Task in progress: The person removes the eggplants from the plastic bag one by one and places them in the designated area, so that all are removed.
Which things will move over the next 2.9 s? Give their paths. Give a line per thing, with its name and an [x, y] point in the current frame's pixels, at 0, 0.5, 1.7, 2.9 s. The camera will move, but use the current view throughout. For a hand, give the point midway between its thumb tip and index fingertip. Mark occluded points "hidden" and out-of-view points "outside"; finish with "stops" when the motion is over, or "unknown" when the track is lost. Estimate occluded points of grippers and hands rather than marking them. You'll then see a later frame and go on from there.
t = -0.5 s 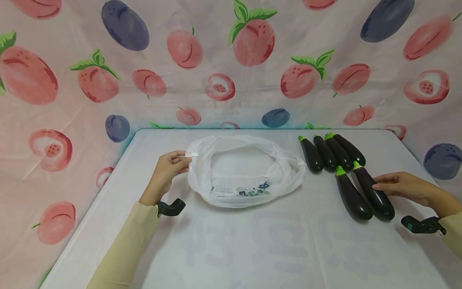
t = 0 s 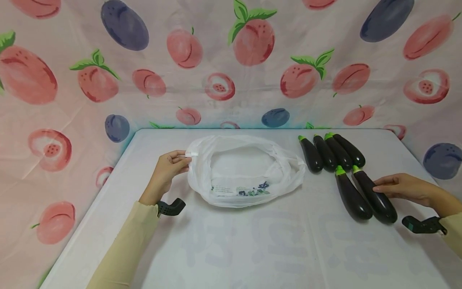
left hand: [192, 157] [192, 157] [193, 156] [185, 147]
right hand: [373, 186] [372, 186] [374, 175] [344, 147]

